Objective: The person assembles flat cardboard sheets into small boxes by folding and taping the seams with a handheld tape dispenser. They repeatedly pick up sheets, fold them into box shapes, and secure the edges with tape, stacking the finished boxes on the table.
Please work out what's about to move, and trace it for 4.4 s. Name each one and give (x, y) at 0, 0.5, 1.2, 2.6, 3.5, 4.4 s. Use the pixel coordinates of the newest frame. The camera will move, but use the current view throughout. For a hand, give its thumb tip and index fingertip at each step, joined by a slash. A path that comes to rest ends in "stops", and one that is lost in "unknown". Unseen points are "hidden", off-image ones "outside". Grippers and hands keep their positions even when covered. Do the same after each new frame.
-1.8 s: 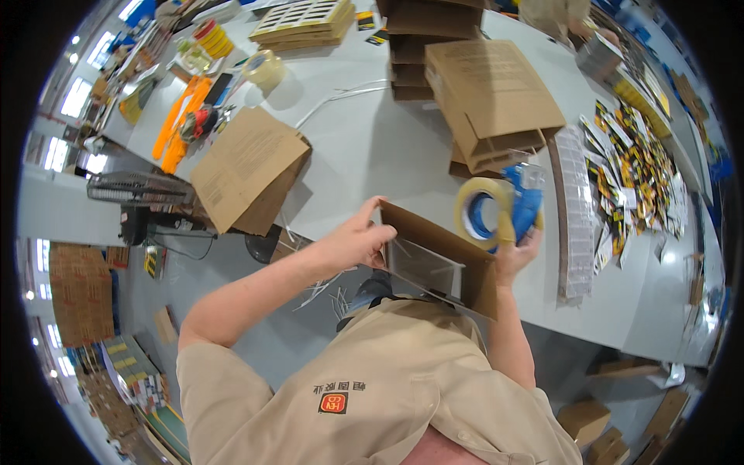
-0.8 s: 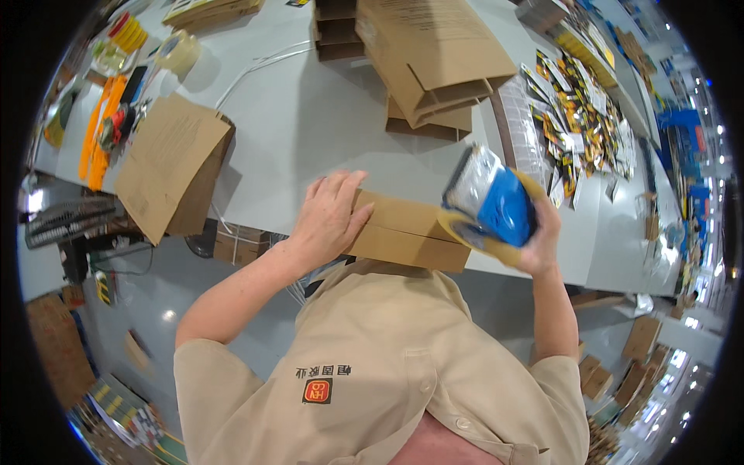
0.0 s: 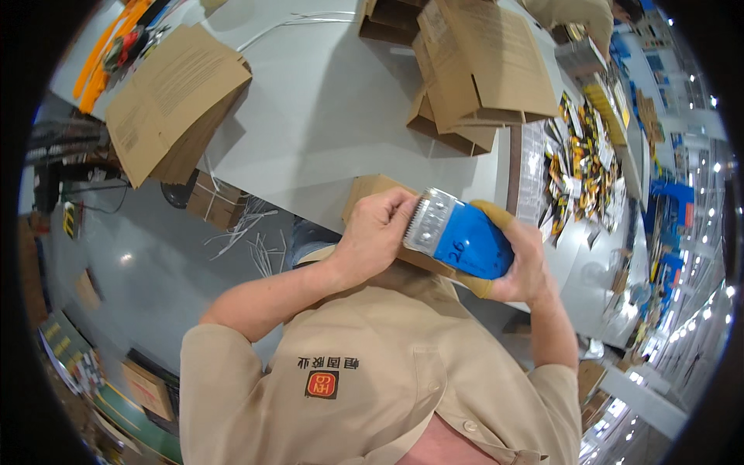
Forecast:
blue tape dispenser: (465, 238) (450, 241) (482, 246) (405, 215) (483, 184) (528, 239)
brown cardboard box: (389, 215) (393, 218) (410, 231) (524, 52) stops
brown cardboard box: (174, 99) (174, 99) (174, 99) (177, 89) (433, 244) (446, 257)
left hand: (416, 194)/(421, 212) (335, 164)/(335, 192) (358, 200)/(345, 164) (158, 171)/(143, 140) (403, 209)/(390, 182) (412, 242)/(423, 209)
right hand: (469, 273)/(479, 211) (477, 278)/(473, 217) (476, 251)/(487, 235) (399, 236)/(417, 200) (482, 197)/(494, 186) (526, 261)/(552, 220)

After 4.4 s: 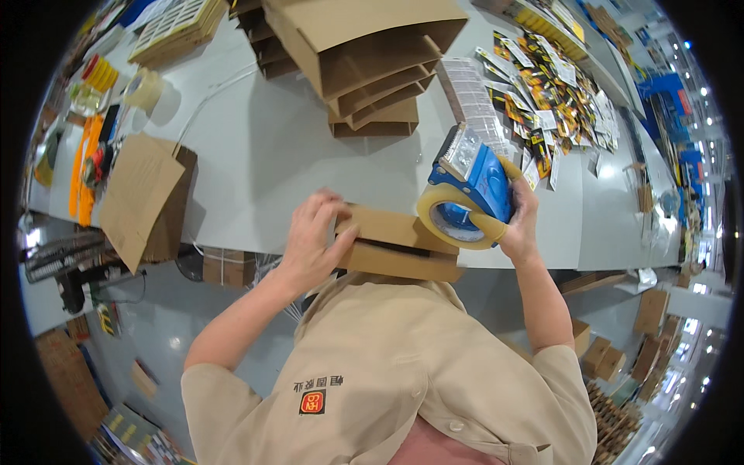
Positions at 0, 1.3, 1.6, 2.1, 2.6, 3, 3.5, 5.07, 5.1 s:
blue tape dispenser: (467, 192) (511, 233) (484, 226) (492, 218) (569, 164) (450, 233) (326, 229) (383, 279) (401, 272)
brown cardboard box: (398, 244) (417, 229) (403, 227) (408, 229) outside (416, 7) stops
brown cardboard box: (139, 195) (139, 195) (139, 195) (139, 195) (139, 195) (135, 188) (143, 191) (325, 241) (322, 241)
left hand: (350, 241)/(348, 207) (332, 204)/(337, 225) (339, 203)/(335, 211) (389, 276)/(363, 222) outside (162, 237)/(130, 213) (150, 255)/(141, 247) (309, 231)/(302, 192) (308, 236)/(306, 199)
right hand: (471, 215)/(492, 159) (511, 249)/(501, 205) (490, 243)/(478, 212) (502, 207)/(491, 203) (601, 183)/(571, 157) (454, 232)/(469, 203) (326, 250)/(335, 205) (434, 297)/(451, 221) (429, 303)/(438, 227)

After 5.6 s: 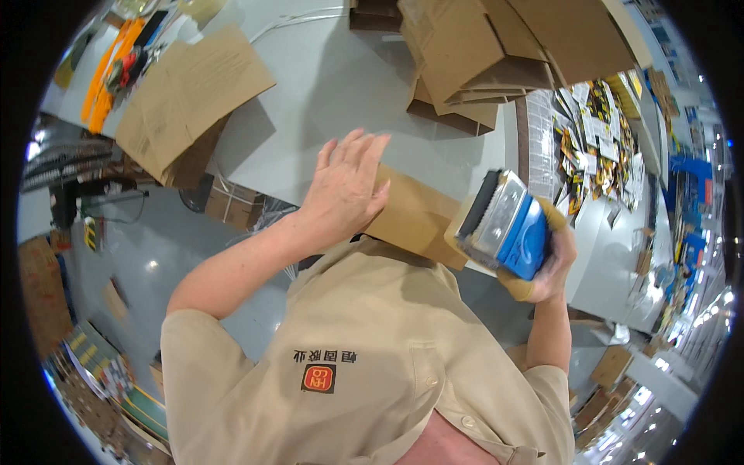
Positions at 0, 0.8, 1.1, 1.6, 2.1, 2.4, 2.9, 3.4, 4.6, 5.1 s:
blue tape dispenser: (507, 230) (442, 211) (511, 247) (505, 238) (511, 259) (513, 269) (466, 249) (342, 193) (283, 143) (298, 157)
brown cardboard box: (413, 219) (390, 197) (428, 212) (427, 214) (569, 209) outside hidden hidden hidden hidden
left hand: (381, 181)/(382, 137) (334, 156)/(337, 183) (358, 167)/(352, 191) (370, 224)/(357, 166) (485, 297)/(503, 169) unknown
right hand: (499, 265)/(528, 202) (466, 253)/(461, 189) (504, 261)/(511, 220) (492, 229)/(498, 222) (555, 269)/(545, 244) (531, 268)/(528, 247) (464, 259)/(479, 230) (338, 207)/(368, 176) (268, 169)/(315, 141) (287, 187)/(329, 152)

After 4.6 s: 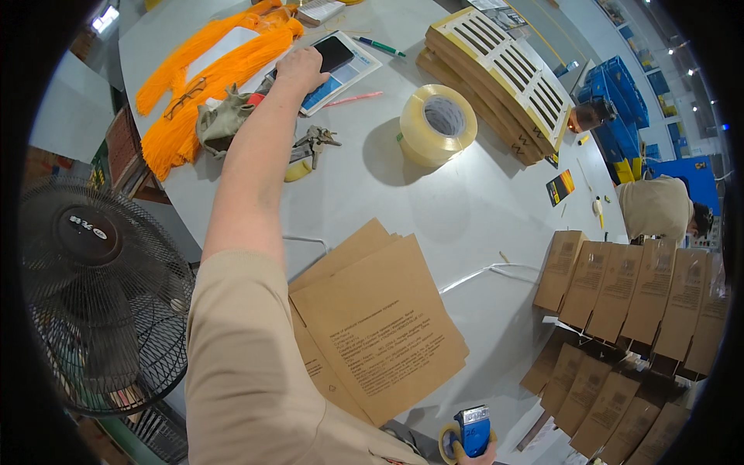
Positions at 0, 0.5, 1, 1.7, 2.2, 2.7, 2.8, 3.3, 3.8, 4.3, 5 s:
blue tape dispenser: (470, 434) (466, 433) (491, 423) (389, 367) (412, 392) stops
brown cardboard box: (607, 413) (607, 413) (607, 413) (607, 413) (607, 413) (607, 413) (607, 413) (607, 413) (607, 413) (607, 413) (587, 441)
brown cardboard box: (634, 430) (634, 430) (634, 430) (634, 430) (634, 430) (634, 430) (634, 430) (634, 430) (634, 430) (634, 430) (614, 455)
brown cardboard box: (663, 436) (663, 436) (663, 436) (663, 436) (663, 436) (663, 436) (663, 436) (663, 436) (663, 436) (663, 436) outside
stack of brown cardboard boxes: (563, 378) (563, 378) (563, 378) (563, 378) (563, 378) (563, 378) (563, 378) (563, 378) (563, 378) (563, 378) (480, 441)
long strip of barcode labels: (557, 413) (557, 413) (557, 413) (557, 413) (557, 413) (557, 413) (557, 413) (558, 404) (544, 395) (533, 408) (533, 408)
left hand: (325, 76)/(307, 57) (327, 77)/(303, 52) (343, 101)/(320, 77) (543, 177)/(512, 116) outside outside/(513, 457) (511, 449)/(512, 435) (513, 421)/(512, 404) (504, 424)/(506, 410) (529, 391)/(519, 371) (468, 460)/(471, 455)
right hand: (452, 448)/(483, 429) (448, 447)/(482, 430) (478, 433)/(508, 416) (383, 388)/(391, 371) (426, 451)/(422, 432) outside/(477, 463) outside/(487, 461) (514, 436)/(527, 428) (499, 436)/(509, 423) outside (584, 423)/(594, 418)

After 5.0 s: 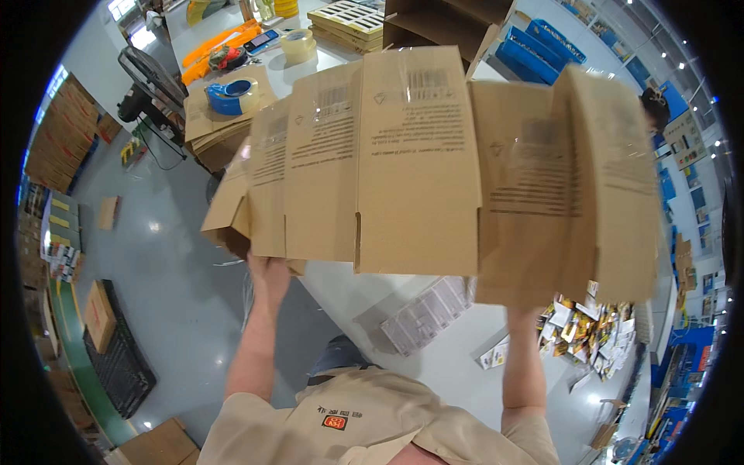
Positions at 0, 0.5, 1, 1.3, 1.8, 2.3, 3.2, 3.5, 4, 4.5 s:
brown cardboard box: (416, 163) (379, 187) (367, 190) (405, 196) (506, 243) (498, 247) (512, 255) stops
brown cardboard box: (532, 192) (427, 189) (414, 185) (452, 191) (544, 238) (535, 228) (534, 259) stops
brown cardboard box: (616, 186) (465, 188) (453, 170) (500, 183) (589, 241) (580, 232) (576, 267) stops
stack of brown cardboard boxes: (279, 180) (283, 189) (268, 205) (284, 219) (390, 252) (390, 271) (405, 281) stops
glue blister card: hidden hidden hidden hidden hidden hidden (503, 345) (433, 391) (419, 401) (414, 392)
glue blister card: hidden hidden hidden hidden hidden hidden (476, 360) (471, 357) (440, 378) (434, 374)
glue blister card: hidden hidden hidden hidden (503, 367) (503, 367) (503, 367) (503, 367) (503, 367) (440, 415)
left hand: (280, 244)/(283, 231) (279, 232)/(276, 228) (253, 208)/(253, 213) (269, 225)/(268, 236) (379, 279)/(370, 273) (399, 307)/(380, 298) (459, 346)/(457, 339) (439, 369)/(445, 360) (450, 368)/(452, 364) (439, 363)/(450, 344)
right hand: (509, 270)/(526, 257) (435, 243)/(439, 234) (428, 187)/(436, 194) (464, 198)/(465, 190) (534, 229)/(536, 222) (522, 232)/(526, 221) (531, 336)/(527, 329) (481, 364)/(486, 347) (487, 373)/(498, 363) (447, 418)/(446, 410)

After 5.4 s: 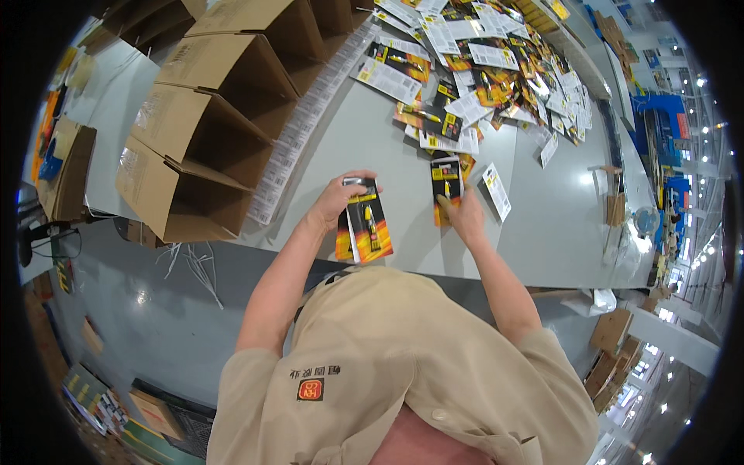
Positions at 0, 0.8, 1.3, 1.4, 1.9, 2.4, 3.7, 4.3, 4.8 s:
glue blister card: (448, 189) (366, 220) hidden hidden hidden hidden hidden hidden hidden
glue blister card: (428, 119) (428, 119) (370, 224) (357, 242) (358, 244) hidden hidden hidden hidden
glue blister card: hidden hidden hidden (380, 220) (380, 226) (391, 238) hidden hidden hidden
glue blister card: (451, 141) (451, 141) (451, 141) (451, 141) (436, 160) (365, 228) hidden hidden hidden
glue blister card: hidden hidden hidden hidden (426, 106) (420, 111) (372, 223) hidden hidden
glue blister card: hidden hidden hidden hidden hidden hidden (402, 167) (377, 235) hidden
glue blister card: hidden hidden hidden hidden hidden hidden (479, 176) (479, 176) (398, 234)
left hand: (365, 193)/(376, 183) (372, 195)/(377, 179) (372, 174)/(387, 180) (379, 188)/(390, 182) (378, 181)/(389, 183) (370, 194)/(380, 185) (363, 198)/(367, 185) (372, 207)/(380, 197) (400, 200)/(404, 193)
right hand: (450, 198)/(466, 191) (368, 233)/(387, 194) (399, 191)/(392, 188) (388, 221)/(370, 207) (443, 170)/(446, 157) (427, 123)/(420, 95) (402, 163)/(423, 147) (391, 237)/(404, 194) (456, 222)/(463, 200)

